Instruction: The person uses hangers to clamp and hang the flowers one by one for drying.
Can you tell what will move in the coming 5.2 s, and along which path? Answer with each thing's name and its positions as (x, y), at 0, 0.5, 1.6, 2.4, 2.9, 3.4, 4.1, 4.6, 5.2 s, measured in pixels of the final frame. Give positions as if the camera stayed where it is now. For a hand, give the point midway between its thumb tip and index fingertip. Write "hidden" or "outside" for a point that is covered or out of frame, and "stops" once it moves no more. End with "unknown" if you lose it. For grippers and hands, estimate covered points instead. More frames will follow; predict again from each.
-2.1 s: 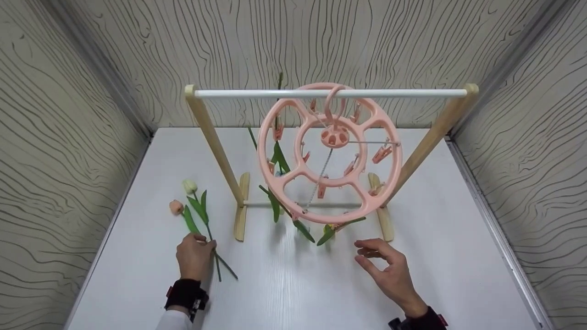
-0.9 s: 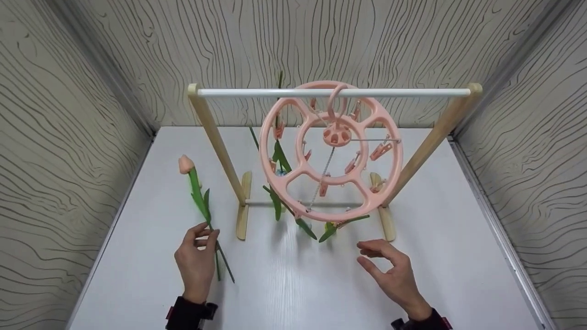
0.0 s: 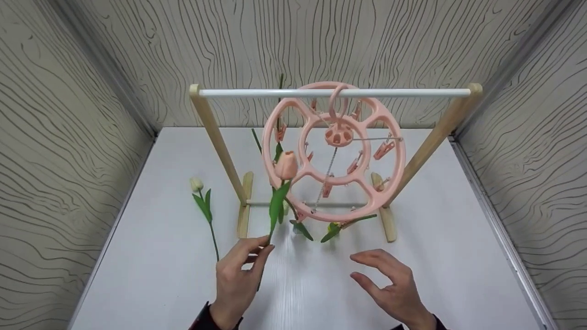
pink tulip: (274, 218) (324, 247) (369, 259) (337, 270) (335, 262) (332, 261) (328, 265) (321, 265) (319, 265)
left hand: (278, 251) (313, 273) (329, 288) (316, 283) (317, 266) (329, 257) (331, 255) (326, 255) (326, 256)
right hand: (358, 274) (355, 287) (335, 281) (350, 277) (348, 273) (337, 269) (337, 264) (366, 243) (391, 203)

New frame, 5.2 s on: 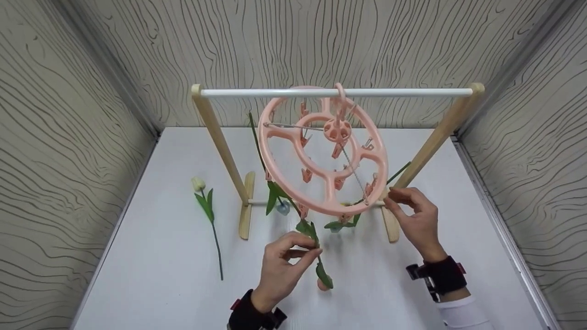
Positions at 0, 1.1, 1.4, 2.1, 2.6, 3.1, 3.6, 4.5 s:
pink round clip hanger: (324, 148) (325, 148) (325, 148) (326, 148) (327, 148) (328, 149) (328, 151) (339, 151)
right hand: (393, 203) (374, 175) unknown

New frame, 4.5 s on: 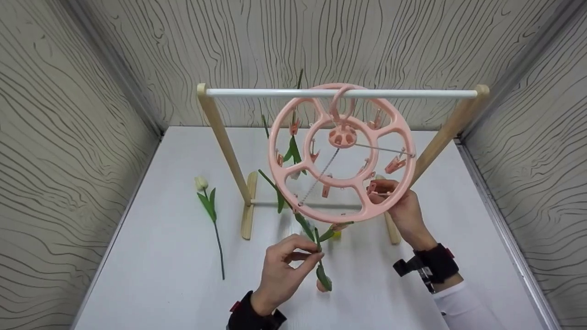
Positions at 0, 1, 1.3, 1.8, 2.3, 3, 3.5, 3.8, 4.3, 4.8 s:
pink tulip: (320, 266) (323, 265) (323, 264) (324, 261) (323, 258) (324, 256) (326, 257) (326, 257) (323, 253) (322, 249)
pink round clip hanger: (342, 152) (342, 157) (343, 159) (341, 163) (342, 164) (341, 165) (345, 166) (345, 164) (342, 163) (341, 161)
left hand: (328, 260) (331, 260) (332, 258) (334, 254) (333, 251) (335, 247) (333, 247) (332, 245) (331, 242) (331, 240)
right hand: (379, 197) (377, 222) (375, 229) (359, 241) (347, 246) (340, 243) (336, 244) (335, 246) (336, 242) (339, 241)

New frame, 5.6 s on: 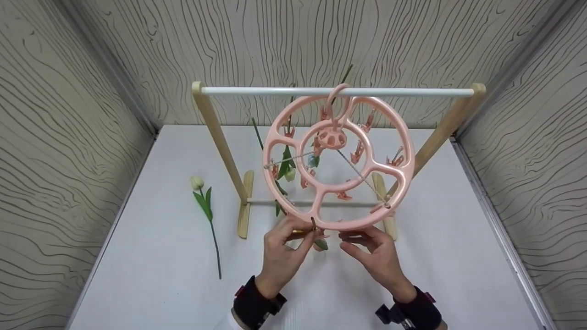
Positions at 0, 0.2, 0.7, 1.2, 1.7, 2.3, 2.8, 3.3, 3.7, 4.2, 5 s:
white tulip: (211, 221) (211, 221) (211, 221) (211, 221) (211, 221) (211, 221) (212, 220) (214, 213) (218, 214) (238, 212) (284, 223)
left hand: (326, 236) (326, 236) (306, 243) (247, 233) (226, 242) (222, 243) (222, 239) (227, 237) (237, 241) (261, 241) (314, 251)
right hand: (350, 242) (354, 244) (368, 247) (375, 251) (377, 253) (377, 255) (375, 256) (375, 260) (372, 262) (363, 268) (340, 276)

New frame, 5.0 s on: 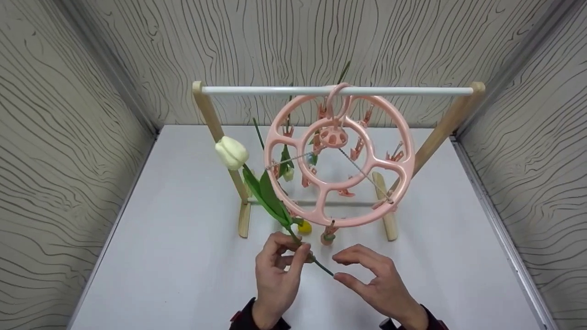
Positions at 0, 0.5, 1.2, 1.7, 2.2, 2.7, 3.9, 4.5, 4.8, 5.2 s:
white tulip: (283, 221) (293, 220) (281, 232) (286, 249) (280, 262) (296, 272) (318, 270) (321, 268) stops
left hand: (314, 250) (325, 249) (328, 266) (333, 282) (325, 270) (324, 279) (341, 271) (345, 262) stops
right hand: (339, 274) (336, 272) (348, 267) (355, 265) (355, 266) (353, 265) (355, 239) (361, 237) (382, 237) (406, 222)

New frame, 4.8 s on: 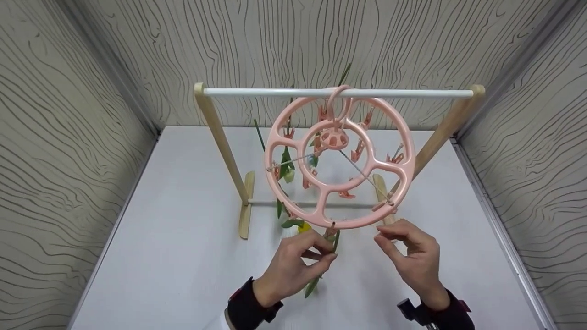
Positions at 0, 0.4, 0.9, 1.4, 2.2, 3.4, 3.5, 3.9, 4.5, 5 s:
white tulip: (323, 270) (323, 266) (322, 266) (322, 267) (325, 264) (332, 261) stops
left hand: (342, 263) (341, 263) (341, 264) (341, 264) (340, 260) (344, 252) (344, 251) (346, 251) stops
right hand: (382, 238) (406, 224) (401, 215) (392, 210) (387, 217) (364, 238) (363, 238) (357, 241) stops

